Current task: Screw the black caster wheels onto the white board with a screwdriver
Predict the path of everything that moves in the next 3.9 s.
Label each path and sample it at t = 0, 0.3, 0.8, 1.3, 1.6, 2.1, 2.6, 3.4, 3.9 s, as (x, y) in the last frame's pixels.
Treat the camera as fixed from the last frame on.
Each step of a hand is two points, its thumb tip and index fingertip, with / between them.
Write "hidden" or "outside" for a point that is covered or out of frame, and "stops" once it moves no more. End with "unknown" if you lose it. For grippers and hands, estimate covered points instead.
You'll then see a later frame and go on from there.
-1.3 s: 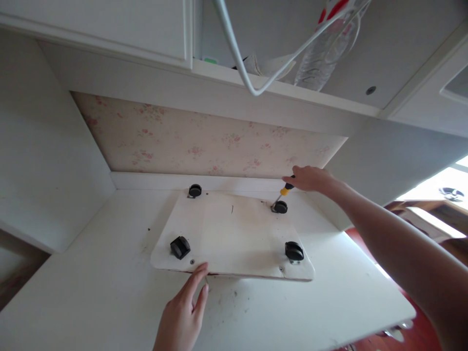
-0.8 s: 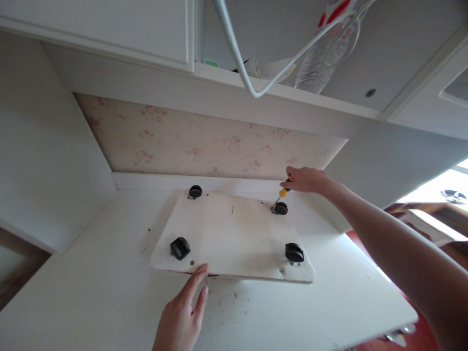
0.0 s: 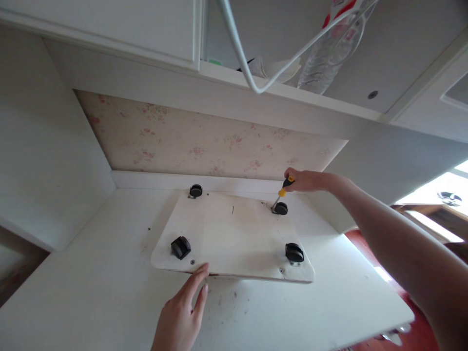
yellow and black screwdriver: (283, 191) (282, 191) (281, 191) (280, 193) (280, 193) (279, 194) (281, 191) (280, 189) (280, 222)
left hand: (206, 288)/(210, 269) (206, 289)/(209, 270) (205, 289)/(209, 271) (206, 289)/(210, 270) (205, 290)/(210, 271) (205, 291)/(210, 271) (190, 297)/(198, 283) (149, 229)/(150, 231) unknown
right hand: (281, 185)/(287, 179) (279, 183)/(286, 177) (277, 179)/(287, 177) (278, 182)/(286, 178) (276, 182)/(287, 180) (275, 185)/(285, 180) (278, 184)/(285, 178) (281, 176)/(290, 179) (311, 222)/(298, 223)

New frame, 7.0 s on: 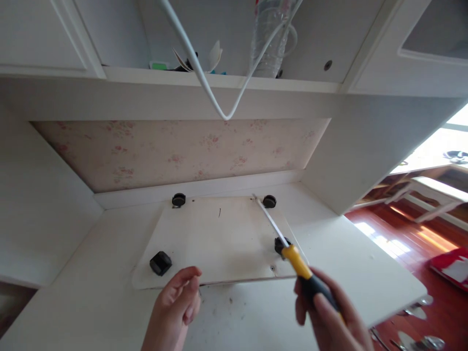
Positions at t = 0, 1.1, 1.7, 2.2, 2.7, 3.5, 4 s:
yellow and black screwdriver: hidden (298, 222) (311, 201) (301, 196) (297, 198) (293, 188) (288, 184)
left hand: (193, 276)/(200, 277) (218, 272)/(201, 292) (218, 270)/(200, 289) (221, 268)/(204, 289) stops

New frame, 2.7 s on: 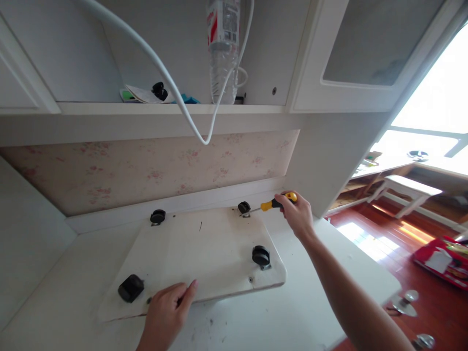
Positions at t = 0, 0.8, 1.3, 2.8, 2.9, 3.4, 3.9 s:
yellow and black screwdriver: (268, 206) (266, 196) (262, 193) (256, 190) stops
right hand: (277, 194)/(278, 198) (272, 185)/(274, 190) (264, 180)/(268, 184) (252, 175)/(258, 175) stops

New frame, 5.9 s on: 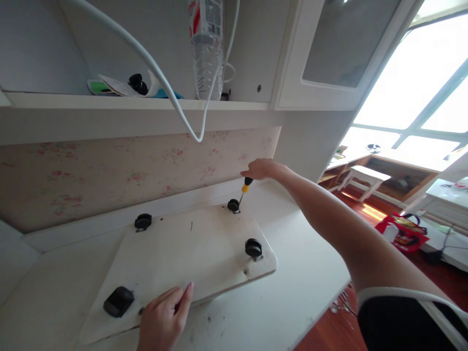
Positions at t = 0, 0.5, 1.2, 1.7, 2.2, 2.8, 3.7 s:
yellow and black screwdriver: (245, 187) (244, 187) (243, 187) (243, 186) (254, 166) (264, 214) (254, 215)
white board with black caster wheels: (190, 256) (190, 256) (190, 256) (190, 256) (208, 241) (222, 229) (245, 213)
right hand: (243, 174)/(248, 171) (243, 177)/(246, 172) (243, 177)/(248, 172) (243, 176)/(248, 171) (260, 156)/(266, 155) (282, 223)/(287, 220) (261, 229)/(264, 221)

